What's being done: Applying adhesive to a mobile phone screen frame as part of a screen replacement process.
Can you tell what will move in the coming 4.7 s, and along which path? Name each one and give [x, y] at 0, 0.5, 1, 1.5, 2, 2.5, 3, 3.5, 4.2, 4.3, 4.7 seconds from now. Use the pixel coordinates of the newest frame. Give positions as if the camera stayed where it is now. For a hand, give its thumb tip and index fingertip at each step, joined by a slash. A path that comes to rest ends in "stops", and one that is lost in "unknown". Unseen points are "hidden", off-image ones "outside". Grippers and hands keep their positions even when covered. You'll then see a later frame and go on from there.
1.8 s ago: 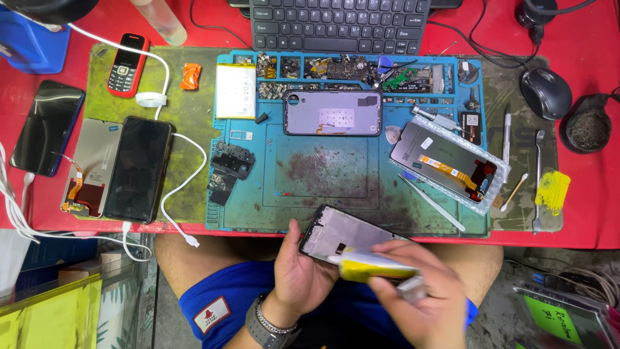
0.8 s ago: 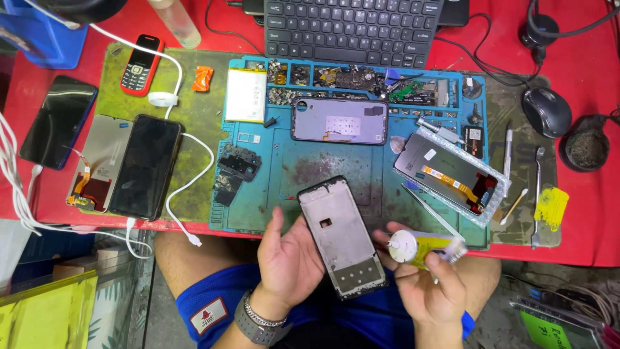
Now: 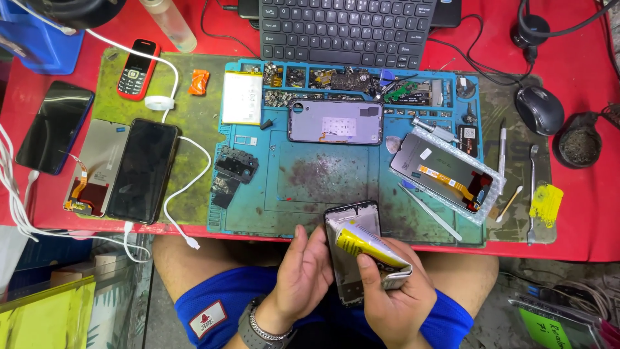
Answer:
right hand: [364, 256]/[373, 245] [364, 255]/[372, 243] [366, 256]/[373, 244] [365, 258]/[374, 246] [365, 259]/[372, 250] [363, 260]/[370, 250] [364, 263]/[373, 252] [365, 263]/[372, 253] [365, 266]/[372, 254] stops

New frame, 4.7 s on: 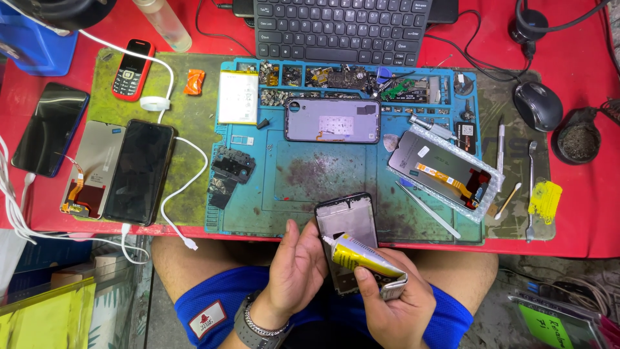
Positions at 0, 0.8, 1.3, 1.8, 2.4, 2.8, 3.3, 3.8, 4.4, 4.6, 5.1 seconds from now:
black and silver phone frame: [350, 242] [347, 238] [346, 236] [344, 233] [343, 230] [340, 228] [340, 226] [338, 224] [335, 221] [334, 220] [332, 216]
left hand: [290, 220]/[351, 208] [287, 216]/[347, 205] [284, 216]/[344, 204] [282, 213]/[341, 198] [280, 212]/[339, 193] [277, 211]/[336, 192] [276, 208]/[335, 190] [274, 207]/[333, 189] [271, 204]/[328, 184] [269, 205]/[328, 183] [264, 203]/[323, 180]

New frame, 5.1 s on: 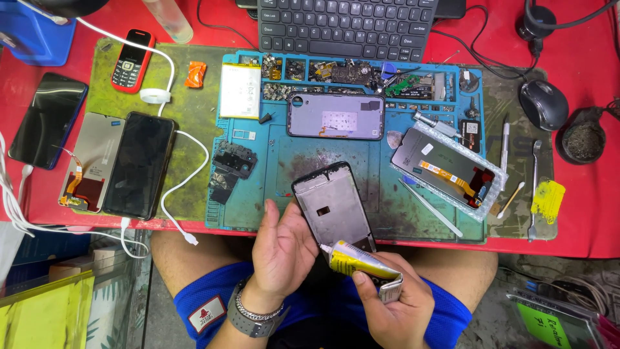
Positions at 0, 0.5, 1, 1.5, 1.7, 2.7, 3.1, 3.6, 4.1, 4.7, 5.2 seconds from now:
black and silver phone frame: [335, 214] [334, 211] [332, 208] [329, 206] [327, 204] [320, 197] [316, 194] [313, 191] [309, 190] stops
left hand: [267, 200]/[327, 177] [267, 198]/[326, 176] [265, 196]/[323, 173] [261, 194]/[319, 170] [260, 194]/[317, 168] [247, 190]/[304, 161] [242, 188]/[300, 159] [238, 187]/[295, 156] [234, 186]/[292, 153] [232, 187]/[291, 154] [229, 184]/[288, 151]

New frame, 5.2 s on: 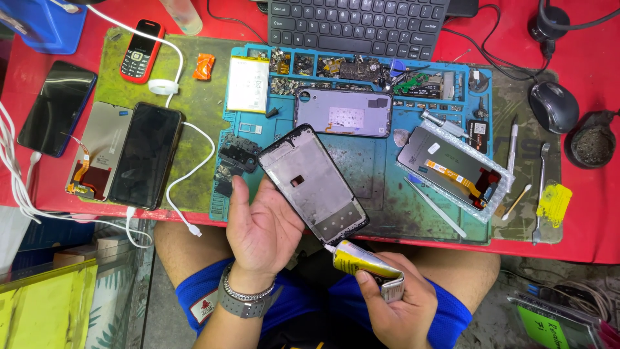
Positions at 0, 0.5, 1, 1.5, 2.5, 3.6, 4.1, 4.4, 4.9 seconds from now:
black and silver phone frame: [312, 184] [310, 183] [309, 183] [309, 183] [309, 182] [312, 184] [311, 184] [342, 203] [352, 192]
yellow adhesive tube: [366, 264] [368, 264] [369, 265] [371, 266] [374, 266] [452, 251] [604, 335] [495, 276] [482, 267]
left hand: [236, 178]/[295, 147] [233, 179]/[292, 146] [231, 180]/[291, 146] [231, 179]/[291, 146] [232, 179]/[291, 145] [237, 178]/[291, 145] [245, 176]/[293, 148] [296, 187]/[329, 168] [295, 187]/[317, 170]
right hand: [361, 272]/[365, 263] [361, 274]/[367, 264] [361, 274]/[367, 264] [365, 274]/[371, 265] [367, 273]/[373, 265] [452, 260]/[462, 238] [605, 329]/outside [499, 285]/[484, 274] [487, 275]/[465, 267]

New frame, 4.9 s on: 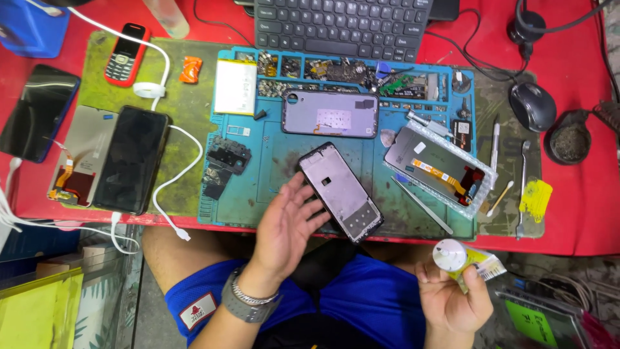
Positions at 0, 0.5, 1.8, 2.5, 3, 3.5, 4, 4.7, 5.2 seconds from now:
yellow adhesive tube: [467, 262] [454, 260] [411, 179] [406, 179] [401, 178] [404, 185] [385, 196] stops
small black tube cap: [260, 114] [260, 114] [255, 114] [262, 175] [229, 170] [315, 198] [321, 199] stops
left hand: [283, 187]/[306, 171] [263, 203]/[296, 187] [259, 120]/[256, 114] [269, 180]/[273, 168] [241, 173]/[244, 165] [319, 203]/[317, 195] [324, 204]/[321, 196] stops
right hand: [472, 270]/[452, 262] [457, 268]/[442, 262] [408, 183]/[408, 174] [404, 187]/[407, 164] [401, 187]/[404, 168] [405, 193]/[404, 173] [380, 205]/[386, 183] stops

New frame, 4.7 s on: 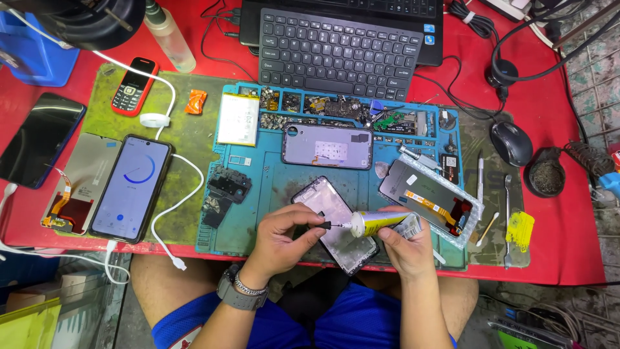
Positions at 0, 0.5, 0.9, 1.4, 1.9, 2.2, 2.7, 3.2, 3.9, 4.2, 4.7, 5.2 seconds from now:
yellow adhesive tube: [384, 224] [384, 225] [384, 225] [382, 225] [372, 230] [374, 229] [373, 232] [370, 231] [373, 235] [396, 208] [418, 113] [406, 114]
small black tube cap: [325, 225] [325, 225] [326, 225] [323, 225] [331, 231] [333, 229] [333, 232] [329, 231] [337, 239] [353, 207] [382, 116] [371, 114]
left hand: [325, 229]/[323, 221] [326, 229]/[324, 222] [326, 229]/[324, 222] [326, 230]/[323, 221] [331, 232]/[333, 228] [336, 241]/[331, 219] [327, 226]/[330, 228] [335, 240]/[333, 219] [341, 245]/[333, 240] [302, 222]/[297, 190] [300, 222]/[293, 187] [299, 220]/[292, 187]
right hand: [378, 233]/[383, 210] [378, 234]/[383, 211] [378, 234]/[384, 211] [376, 237]/[383, 214] [367, 241]/[375, 218] [370, 237]/[377, 217] [366, 239]/[372, 221] [363, 241]/[370, 221] [369, 240]/[368, 221] [400, 215]/[398, 209] [430, 106]/[448, 104] [343, 285]/[390, 232]

